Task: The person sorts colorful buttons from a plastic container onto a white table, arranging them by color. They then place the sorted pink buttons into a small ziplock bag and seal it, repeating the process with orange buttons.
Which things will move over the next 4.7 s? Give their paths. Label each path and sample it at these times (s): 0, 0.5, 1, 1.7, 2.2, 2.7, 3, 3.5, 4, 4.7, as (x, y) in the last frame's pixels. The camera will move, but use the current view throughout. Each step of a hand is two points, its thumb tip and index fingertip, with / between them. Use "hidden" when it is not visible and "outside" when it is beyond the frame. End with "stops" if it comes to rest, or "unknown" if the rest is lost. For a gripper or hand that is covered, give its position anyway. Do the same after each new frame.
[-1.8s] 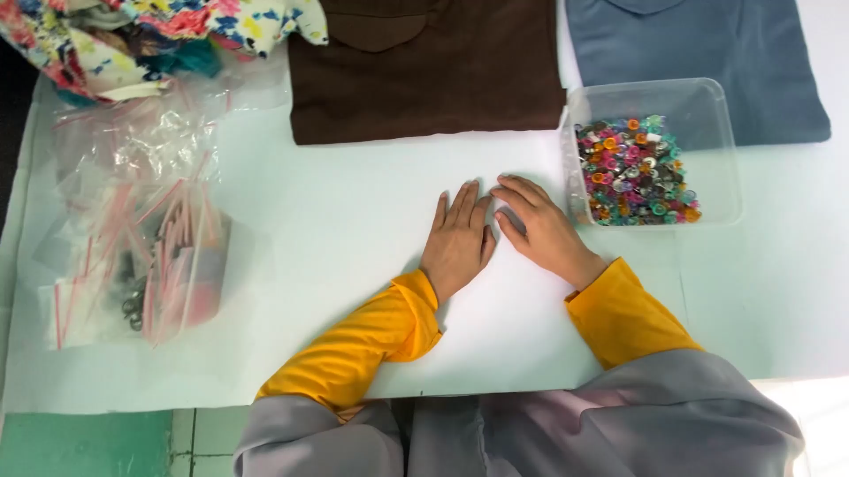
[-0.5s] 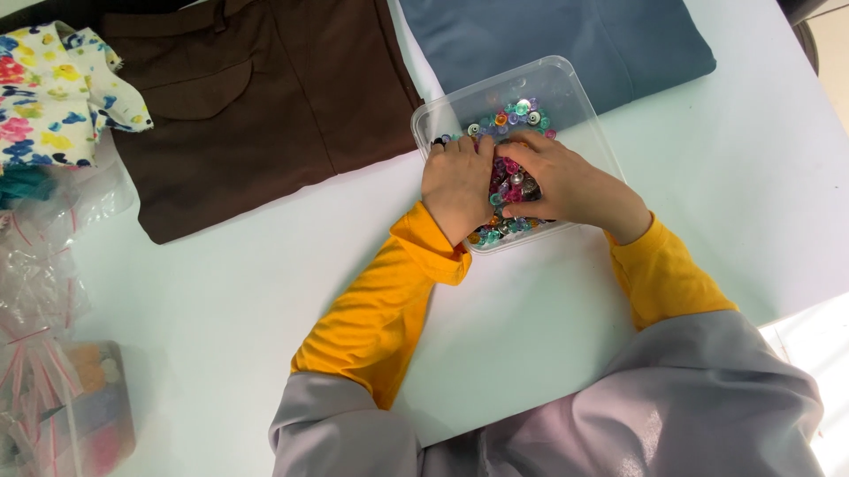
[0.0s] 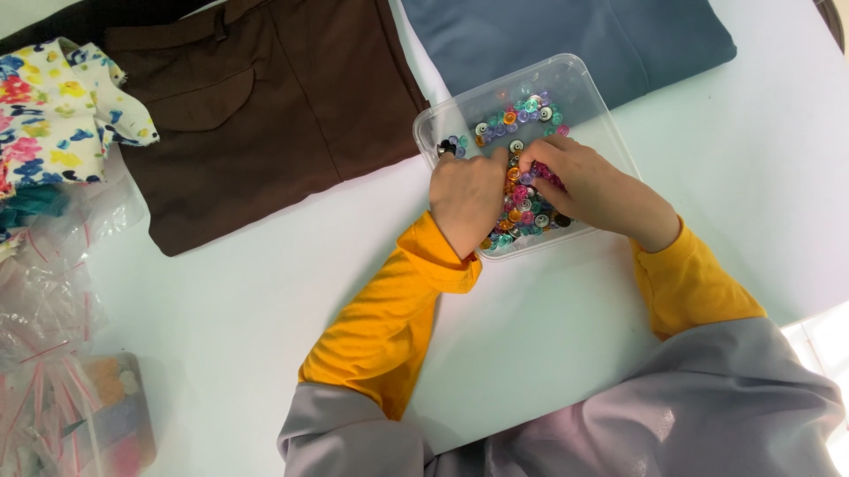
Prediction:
pink button: hidden hidden hidden hidden hidden hidden hidden (440, 172) (330, 257) (328, 254)
pink button: hidden hidden hidden hidden hidden hidden hidden hidden (370, 267) (384, 241)
left hand: (488, 180)/(492, 179) (508, 166)/(498, 159) (500, 177)/(498, 154) (492, 160)/(502, 144) (508, 179)/(502, 173) (518, 156)/(505, 170) (515, 161)/(513, 150) (450, 173)/(435, 167) (328, 266)/(333, 255) (328, 261)/(336, 253)
right hand: (536, 187)/(525, 166) (538, 159)/(523, 142) (543, 167)/(527, 134) (547, 168)/(531, 163) (537, 186)/(529, 176) (531, 167)/(533, 173) (531, 174)/(531, 165) (508, 187)/(513, 174) (352, 279)/(353, 272) (357, 249)/(357, 236)

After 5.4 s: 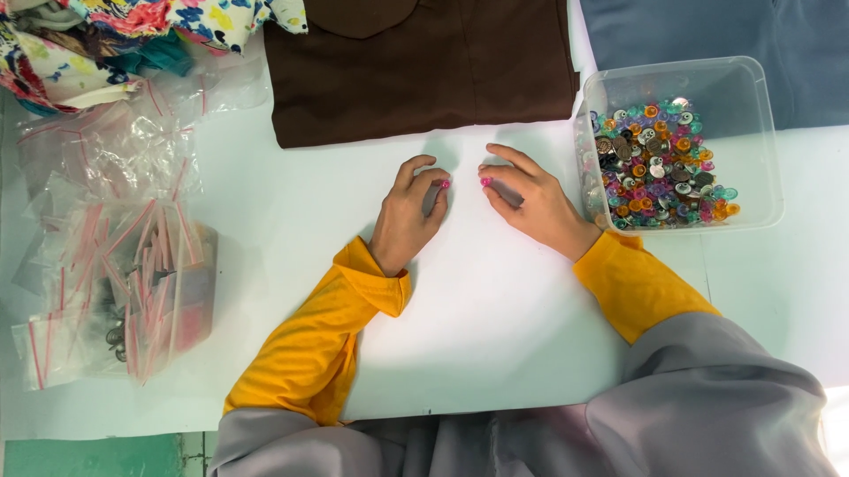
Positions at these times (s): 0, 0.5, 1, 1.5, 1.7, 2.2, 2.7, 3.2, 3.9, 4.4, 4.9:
pink button: hidden hidden hidden hidden hidden hidden hidden hidden (680, 152) (676, 159) (699, 146)
left hand: (442, 193)/(445, 180) (448, 196)/(442, 174) (438, 191)/(442, 176) (440, 190)/(444, 177) (440, 190)/(444, 175) (449, 198)/(451, 167) (549, 250)/(554, 219) (615, 178)/(619, 173) (649, 159)/(649, 146) (649, 166)/(652, 161) (657, 197)/(666, 185)
right hand: (485, 188)/(482, 176) (486, 182)/(489, 173) (488, 182)/(488, 170) (486, 181)/(487, 171) (487, 181)/(488, 170) (493, 184)/(492, 167) (617, 226)/(613, 229) (647, 208)/(655, 176) (687, 161)/(676, 155) (680, 167)/(673, 160) (698, 154)/(683, 140)

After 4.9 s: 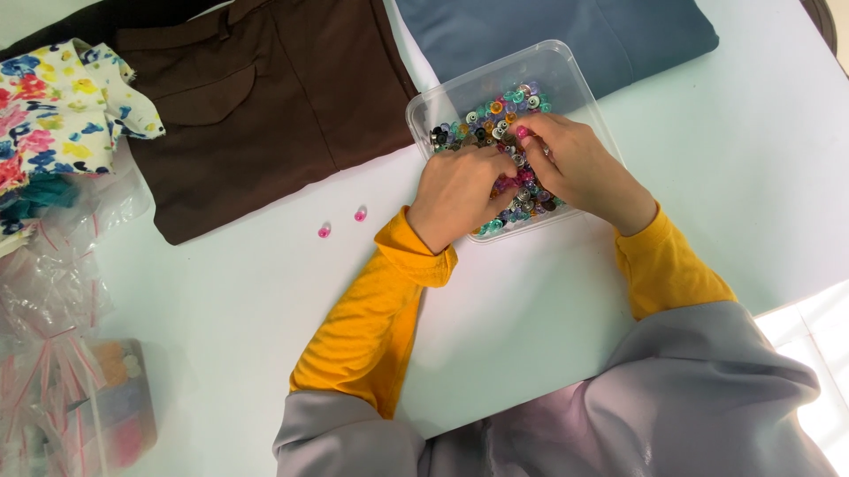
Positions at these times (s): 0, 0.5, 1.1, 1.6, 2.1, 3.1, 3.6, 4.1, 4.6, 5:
pink button: hidden hidden hidden hidden (279, 261) (249, 260) (242, 260) stops
pink button: (523, 133) (511, 160) hidden hidden hidden (285, 249) stops
left hand: (507, 189)/(511, 175) (496, 177)/(492, 174) (492, 168)/(495, 155) (437, 194)/(444, 192) (276, 268)/(267, 251) (249, 271)/(243, 259) (243, 269)/(235, 261) (249, 271)/(238, 260) (246, 271)/(232, 255) (246, 271)/(231, 254)
right hand: (523, 141)/(510, 131) (523, 166)/(512, 157) (513, 157)/(509, 150) (486, 178)/(476, 167) (322, 298)/(315, 291) (274, 258)/(272, 241) (270, 258)/(275, 244) (272, 259)/(275, 241) stops

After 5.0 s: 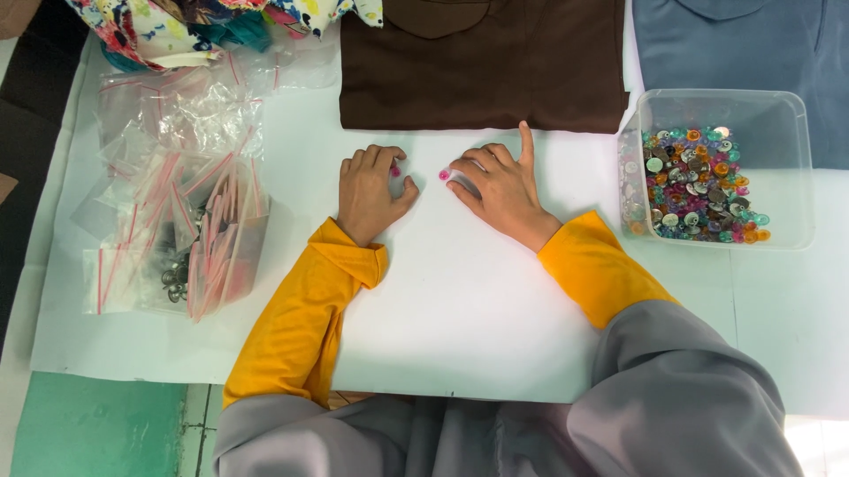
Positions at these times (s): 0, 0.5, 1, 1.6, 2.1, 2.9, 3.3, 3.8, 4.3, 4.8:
pink button: hidden hidden hidden hidden hidden hidden hidden hidden (660, 188) (481, 196)
pink button: hidden hidden hidden hidden hidden hidden (707, 174) (706, 177) (690, 175) (521, 198)
left hand: (407, 181)/(402, 159) (408, 180)/(402, 159) (408, 180)/(401, 152) (496, 215)/(502, 194) (648, 201)/(668, 196) (647, 186)/(651, 189) (668, 181)/(696, 152) (711, 185)/(727, 168) (677, 185)/(677, 179) (486, 199)/(488, 191)
right hand: (447, 182)/(454, 168) (448, 182)/(455, 168) (456, 184)/(461, 156) (549, 248)/(555, 231) (726, 207)/(733, 177) (702, 193)/(694, 190) (722, 176)/(713, 159) (728, 177)/(756, 126) (707, 168)/(722, 161) (527, 195)/(522, 192)

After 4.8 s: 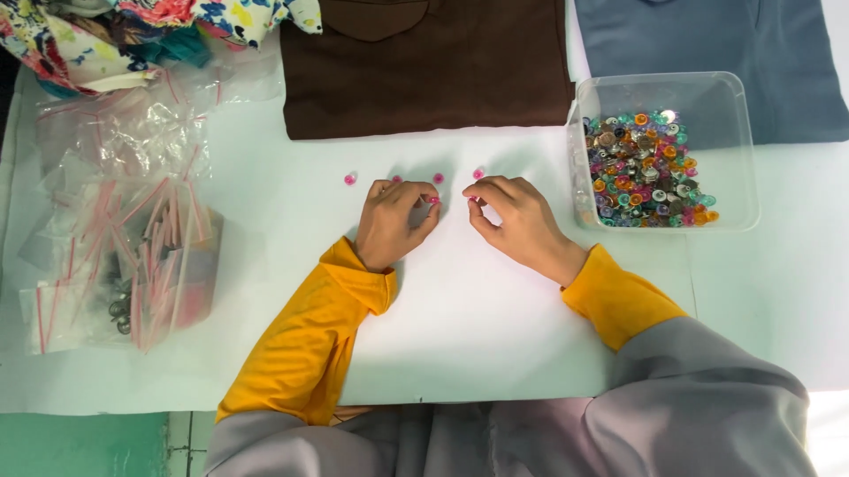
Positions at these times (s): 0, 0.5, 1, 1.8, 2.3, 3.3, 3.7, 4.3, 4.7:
pink button: (474, 199) (484, 194) (485, 185) stops
left hand: (436, 204)/(436, 196) (435, 203)/(440, 190) (436, 199)/(437, 189) (442, 199)/(437, 189) (506, 231)/(504, 216) (620, 206)/(621, 179) (611, 181)/(617, 175) (623, 181)/(645, 153) (630, 176)/(638, 180)
right hand: (473, 198)/(467, 195) (484, 198)/(483, 182) (485, 188)/(491, 168) (486, 191)/(494, 169) (532, 238)/(532, 232) (646, 193)/(640, 166) (670, 174)/(662, 159) (681, 166)/(670, 144) (677, 165)/(674, 142)

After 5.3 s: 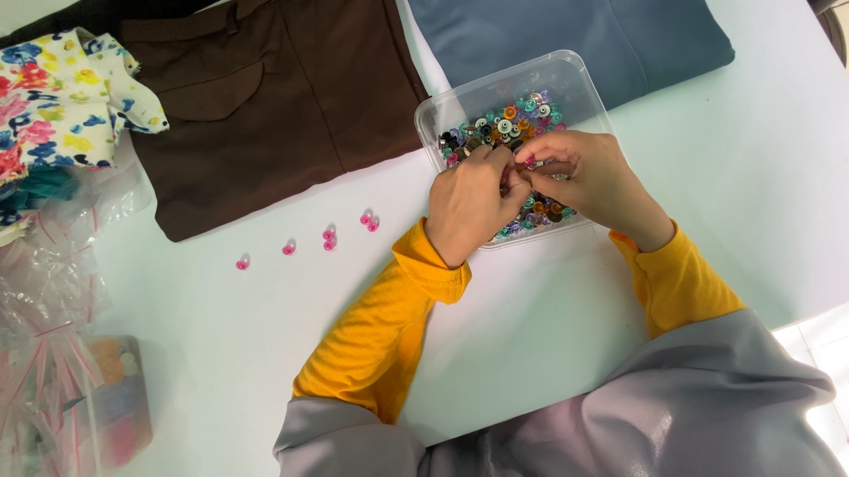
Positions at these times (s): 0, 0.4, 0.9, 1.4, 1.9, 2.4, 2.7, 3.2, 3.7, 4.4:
pink button: (505, 176) (490, 179) (304, 301) (235, 300) (225, 292) (230, 290) stops
pink button: (529, 162) (524, 157) (387, 233) (282, 291) (276, 278) (277, 273) (280, 271) (280, 269) (283, 268) (286, 267)
left hand: (514, 180)/(508, 176) (498, 176)/(505, 170) (311, 296)/(309, 293) (243, 301)/(238, 290) (233, 297)/(208, 281) (237, 294)/(220, 269) (241, 290)/(236, 270) (245, 289)/(237, 268) (245, 291)/(232, 267) (301, 309)/(289, 290)
right hand: (524, 177)/(518, 157) (521, 160)/(528, 153) (373, 307)/(372, 311) (281, 290)/(281, 290) (277, 279)/(271, 275) (275, 276)/(264, 264) (279, 273)/(266, 263) (279, 271)/(267, 263) (282, 272)/(270, 261) (347, 289)/(339, 277)

